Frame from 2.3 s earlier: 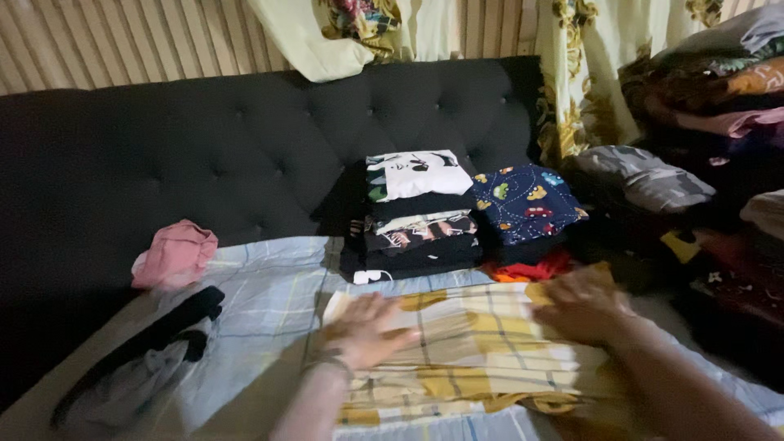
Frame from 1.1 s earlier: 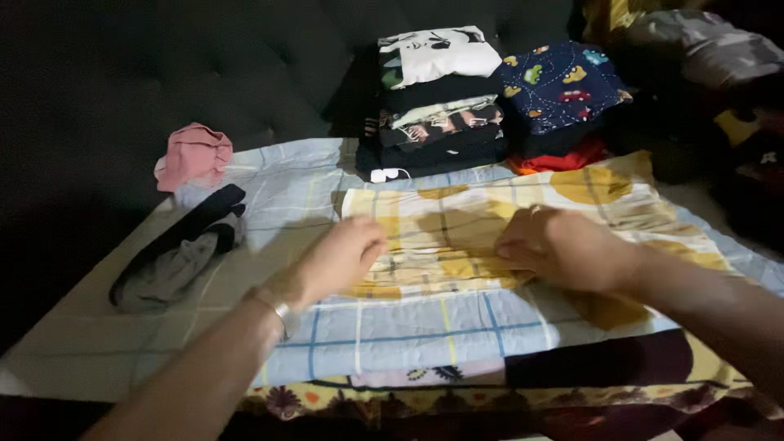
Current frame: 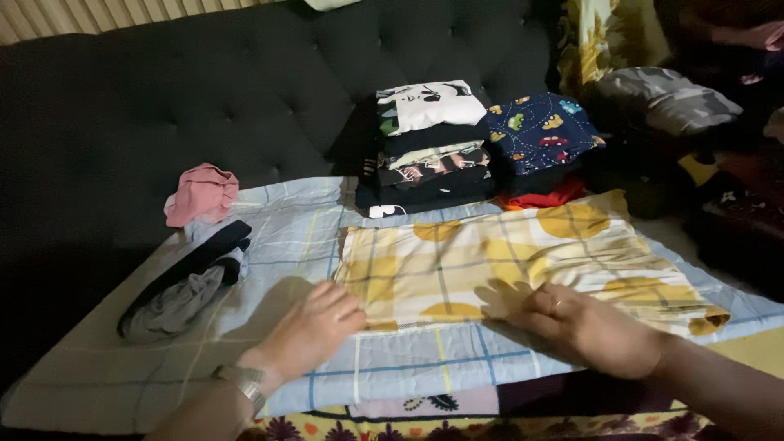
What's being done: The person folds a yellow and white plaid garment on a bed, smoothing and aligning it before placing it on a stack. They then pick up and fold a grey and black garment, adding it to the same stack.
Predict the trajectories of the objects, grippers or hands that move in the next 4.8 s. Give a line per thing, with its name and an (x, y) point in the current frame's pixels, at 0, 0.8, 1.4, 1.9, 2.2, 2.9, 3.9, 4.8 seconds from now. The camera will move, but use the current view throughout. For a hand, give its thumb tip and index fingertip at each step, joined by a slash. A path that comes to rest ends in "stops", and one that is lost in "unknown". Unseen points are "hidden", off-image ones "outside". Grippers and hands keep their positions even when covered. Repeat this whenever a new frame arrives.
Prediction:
yellow and white plaid garment: (508, 269) (526, 273) (518, 280) (525, 247) (502, 198) (405, 286) (481, 277) (477, 291)
left hand: (348, 324)/(358, 317) (443, 273)/(435, 246) (420, 225)/(416, 250) (440, 246)/(477, 284) (408, 232)/(440, 236) (277, 225)/(320, 209) (302, 267)/(330, 266) (323, 297)/(331, 275)
right hand: (545, 344)/(516, 318) (472, 284)/(465, 250) (641, 256)/(650, 249) (549, 168)/(544, 164) (509, 132)/(477, 103) (541, 280)/(524, 271) (622, 257)/(616, 249) (507, 326)/(484, 282)

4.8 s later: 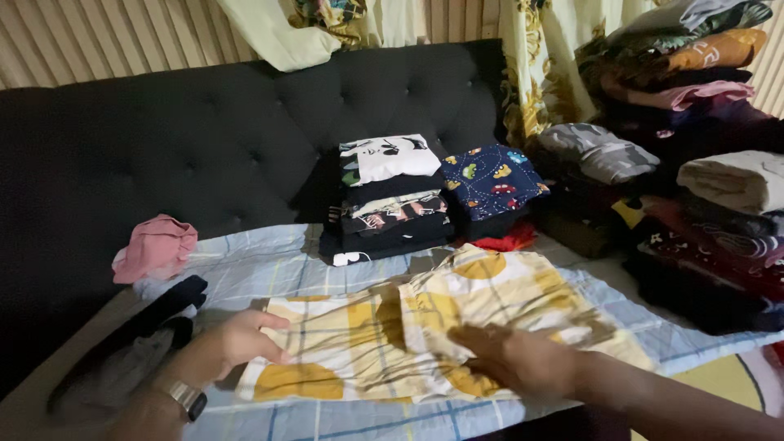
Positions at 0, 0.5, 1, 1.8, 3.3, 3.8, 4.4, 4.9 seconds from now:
yellow and white plaid garment: (441, 337) (451, 351) (461, 343) (456, 336) (445, 341) (423, 335) (396, 323) (392, 321)
left hand: (285, 352)/(293, 328) (448, 264)/(423, 266) (473, 295)/(442, 247) (461, 269)/(451, 258) (519, 293)/(520, 279) (563, 341)/(541, 350) (477, 337)/(461, 318) (487, 327)/(486, 322)
right hand: (470, 373)/(447, 328) (482, 244)/(474, 235) (484, 250)/(511, 240) (514, 276)/(507, 267) (643, 421)/(612, 368) (612, 383)/(582, 359) (537, 283)/(551, 265) (536, 287)/(556, 268)

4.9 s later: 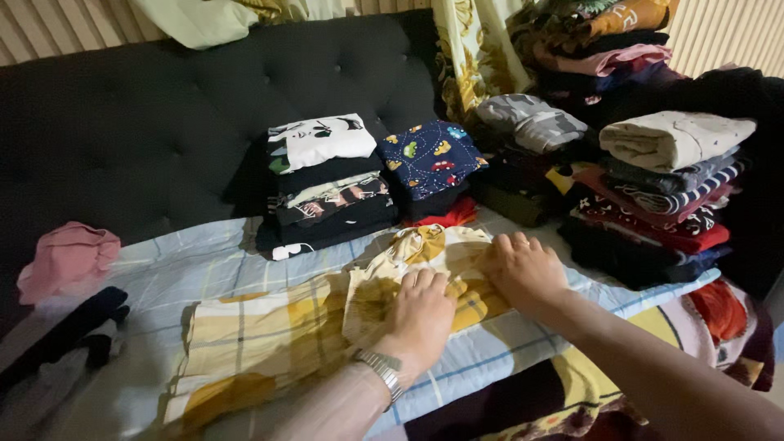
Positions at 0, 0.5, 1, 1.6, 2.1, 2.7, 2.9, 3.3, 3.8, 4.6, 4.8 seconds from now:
yellow and white plaid garment: (349, 316) (356, 323) (357, 322) (414, 323) (425, 314) (395, 330) (385, 326) (367, 335) (370, 335) stops
left hand: (442, 311)/(442, 306) (458, 302)/(439, 279) (463, 305)/(432, 270) (512, 301)/(475, 273) (410, 223)/(426, 239) (390, 276)/(405, 275) (377, 278)/(392, 284) (445, 314)/(424, 272) (427, 364)/(420, 371) (444, 366)/(435, 360) (449, 371)/(440, 356)
right hand: (488, 266)/(505, 245) (485, 248)/(481, 257) (495, 249)/(483, 263) (558, 237)/(543, 249) (484, 234)/(483, 229) (415, 271)/(403, 239) (394, 344)/(383, 274) (411, 268)/(404, 262) (404, 238)/(409, 234) (418, 221)/(419, 221) (415, 248)/(419, 246)

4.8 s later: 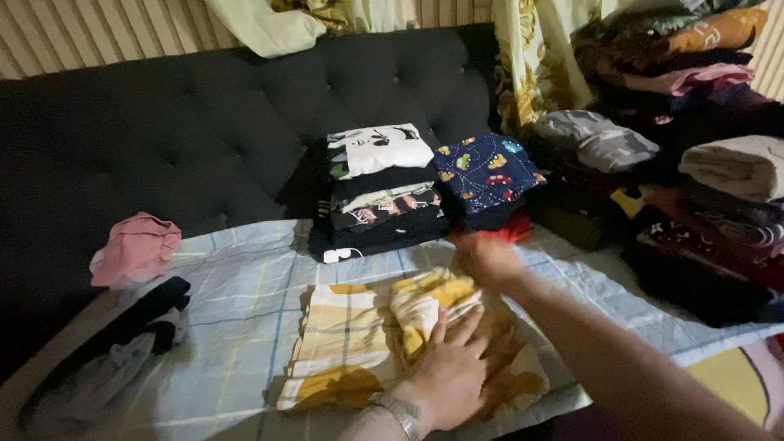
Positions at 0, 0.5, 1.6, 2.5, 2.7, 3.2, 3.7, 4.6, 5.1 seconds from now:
yellow and white plaid garment: (410, 341) (429, 348) (425, 339) (419, 334) (420, 334) (432, 337) (436, 345) (430, 334) (428, 333)
left hand: (489, 390)/(480, 373) (473, 274)/(476, 273) (430, 214)/(417, 236) (366, 262)/(411, 295) (398, 297)/(409, 301) (459, 335)/(441, 292) (459, 375)/(436, 339) (468, 359)/(443, 313) (473, 360)/(448, 296)
right hand: (455, 260)/(459, 258) (483, 305)/(491, 291) (492, 318)/(502, 294) (422, 264)/(412, 236) (406, 381)/(407, 304) (447, 270)/(447, 260) (434, 254)/(439, 251) (394, 251)/(396, 253) (420, 258)/(432, 263)

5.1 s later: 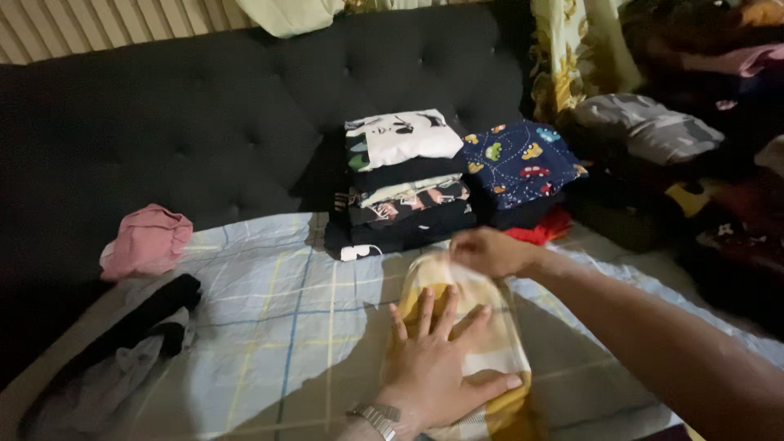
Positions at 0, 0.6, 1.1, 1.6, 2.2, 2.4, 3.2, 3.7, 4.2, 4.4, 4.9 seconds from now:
yellow and white plaid garment: (459, 345) (468, 358) (464, 357) (462, 356) (446, 345) (464, 315) (707, 169) outside outside outside outside
left hand: (517, 386)/(484, 305) (482, 331)/(482, 314) (454, 291)/(460, 271) (424, 287)/(405, 275) (428, 321)/(407, 331) (430, 290)/(410, 298) (642, 110)/(649, 122) (739, 57)/(681, 59) outside outside outside
right hand: (449, 258)/(461, 263) (478, 288)/(480, 276) (503, 433)/(478, 408) (488, 302)/(492, 273) (457, 320)/(456, 305) (473, 278)/(453, 280) (722, 108)/(683, 136) outside/(759, 72) (776, 34)/outside outside outside

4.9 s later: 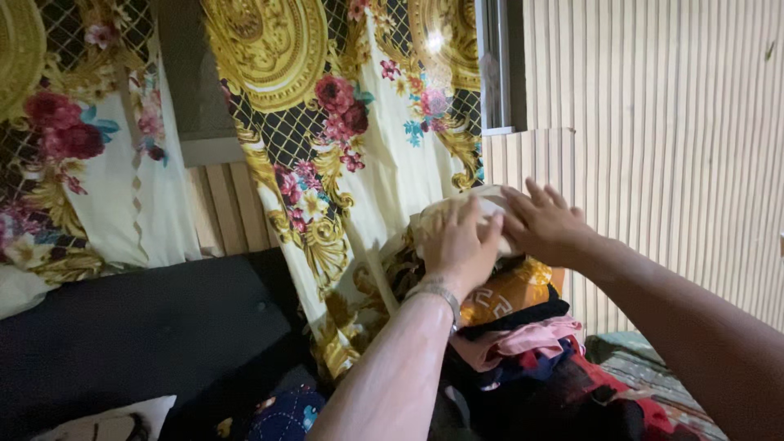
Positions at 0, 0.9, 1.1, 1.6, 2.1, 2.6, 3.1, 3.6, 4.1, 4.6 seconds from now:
yellow and white plaid garment: (478, 220) (496, 198) stops
left hand: (498, 216)/(471, 191) (438, 261)/(429, 229) (354, 305)/(334, 245) outside outside outside outside outside outside outside
right hand: (502, 219)/(507, 193) (442, 256)/(426, 194) (359, 299)/(336, 223) outside outside outside outside outside outside outside

